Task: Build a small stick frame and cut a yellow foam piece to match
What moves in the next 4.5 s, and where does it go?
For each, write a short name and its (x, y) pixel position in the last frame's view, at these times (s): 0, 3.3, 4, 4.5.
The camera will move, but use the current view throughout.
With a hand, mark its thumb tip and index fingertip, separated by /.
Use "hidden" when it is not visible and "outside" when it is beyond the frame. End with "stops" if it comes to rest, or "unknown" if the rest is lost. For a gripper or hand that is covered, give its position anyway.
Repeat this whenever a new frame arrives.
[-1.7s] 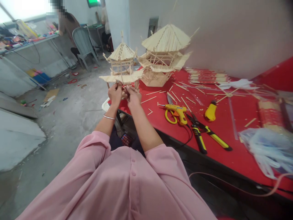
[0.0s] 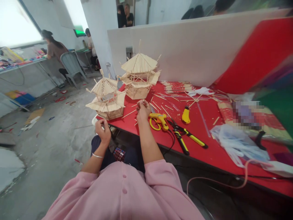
short wooden stick: (136, 120) (136, 120) (145, 127) (142, 123)
left hand: (122, 121)/(123, 121) (148, 91)/(150, 92) (154, 126)/(152, 127) (156, 124)/(155, 127)
right hand: (156, 101)/(158, 101) (159, 90)/(160, 91) (157, 129)/(158, 127) (154, 126)/(155, 126)

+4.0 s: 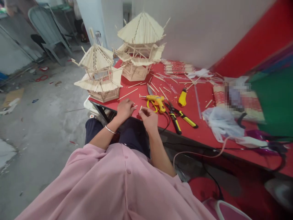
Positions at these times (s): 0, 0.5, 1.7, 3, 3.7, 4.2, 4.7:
yellow and black cutting pliers: (177, 116) (177, 116) (177, 116) (177, 116) (192, 118) (164, 115) (149, 115)
short wooden stick: (141, 109) (138, 105) (129, 105) (138, 101) stops
short wooden stick: (135, 107) (135, 107) (127, 105) (138, 101) stops
left hand: (149, 109)/(148, 109) (153, 106)/(152, 109) (142, 103)/(141, 107) (147, 102)/(148, 105) (149, 104)/(149, 106) (153, 104)/(151, 106) (149, 105)/(149, 106)
right hand: (154, 111)/(154, 110) (151, 108)/(151, 108) (157, 99)/(156, 97) (194, 124)/(197, 119) (201, 128)/(206, 124) (182, 130)/(163, 122) (166, 125)/(158, 123)

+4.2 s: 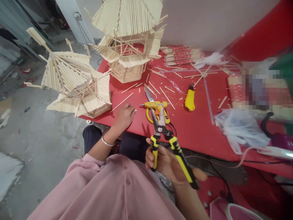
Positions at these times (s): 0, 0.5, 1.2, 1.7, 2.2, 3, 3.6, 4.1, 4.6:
yellow and black cutting pliers: (164, 138) (146, 133) (147, 135) (141, 139) (141, 137) (140, 137) (136, 138) (136, 139) (133, 142)
long thin wooden stick: (123, 101) (123, 101) (126, 106) (129, 110) (130, 111) (130, 110) (131, 114) (130, 122) (127, 127)
left hand: (149, 112)/(148, 114) (145, 115)/(145, 115) (132, 110)/(134, 111) (135, 114)/(136, 115) (139, 113)/(139, 114) (139, 111)/(139, 114) (138, 118)/(140, 119) (139, 131)/(141, 132) (139, 138)/(134, 146)
right hand: (189, 161)/(164, 144) (167, 147)/(158, 142) (168, 156)/(159, 145) (162, 160)/(151, 145) (162, 157)/(150, 144) (158, 157)/(150, 147) (149, 158)/(150, 134) (151, 161)/(152, 135) (154, 165)/(150, 138)

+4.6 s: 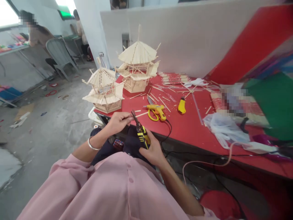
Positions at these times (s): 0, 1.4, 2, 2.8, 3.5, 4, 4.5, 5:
yellow and black cutting pliers: (141, 131) (136, 121) (145, 134) (143, 136) (141, 130) stops
long thin wooden stick: (139, 116) (126, 112) (137, 108) (132, 113) stops
left hand: (147, 120)/(143, 126) (139, 115)/(140, 116) (147, 110)/(146, 110) (141, 115)/(141, 115) stops
right hand: (157, 150)/(155, 129) (153, 124)/(147, 125) (162, 147)/(151, 138) (160, 150)/(150, 141) (156, 139)/(149, 135) (156, 139)/(149, 135) (156, 140)/(149, 135) (154, 141)/(148, 136)

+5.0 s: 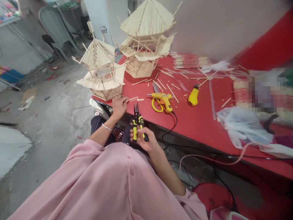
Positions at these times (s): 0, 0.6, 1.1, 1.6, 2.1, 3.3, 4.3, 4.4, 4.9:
yellow and black cutting pliers: (138, 120) (137, 119) (138, 119) (141, 120) (141, 123) (139, 124) (143, 121) (143, 121) (200, 112)
long thin wooden stick: (132, 99) (135, 101) (137, 103) (138, 104) (136, 105) (137, 107) hidden hidden hidden
left hand: (141, 102)/(144, 103) (147, 104)/(143, 103) (147, 107)/(142, 106) (148, 109)/(146, 114) (147, 109)/(141, 115) (145, 109)/(146, 113) (155, 104)/(156, 100) (155, 107)/(155, 106) (147, 102)/(144, 103)
right hand: (153, 132)/(147, 127) (149, 135)/(153, 117) (150, 136)/(152, 118) (154, 137)/(154, 117) (154, 139)/(154, 119) (152, 141)/(151, 125) (168, 144)/(147, 124) (168, 143)/(147, 125) (203, 127)/(226, 119)

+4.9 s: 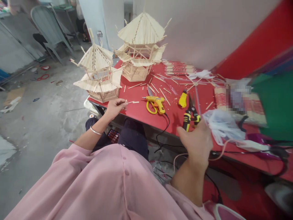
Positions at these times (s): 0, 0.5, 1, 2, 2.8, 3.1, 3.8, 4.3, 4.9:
yellow and black cutting pliers: (191, 114) (192, 122) stops
yellow hot glue gun: (157, 102) (156, 102) (171, 96) (171, 99) stops
yellow-handled scissors: (152, 104) (152, 104) (152, 104) (148, 101) (136, 118) (137, 118) (138, 120) stops
left hand: (143, 105)/(141, 106) (147, 104)/(145, 107) (147, 107)/(145, 109) (146, 108)/(147, 107) (141, 109)/(145, 108) (142, 109)/(143, 114) (143, 110)/(144, 115) stops
right hand: (194, 128)/(213, 121) (178, 110)/(180, 106) (188, 103)/(192, 102) (168, 108)/(169, 103) (148, 123)/(154, 111) (148, 124)/(153, 112) (147, 127)/(152, 115) stops

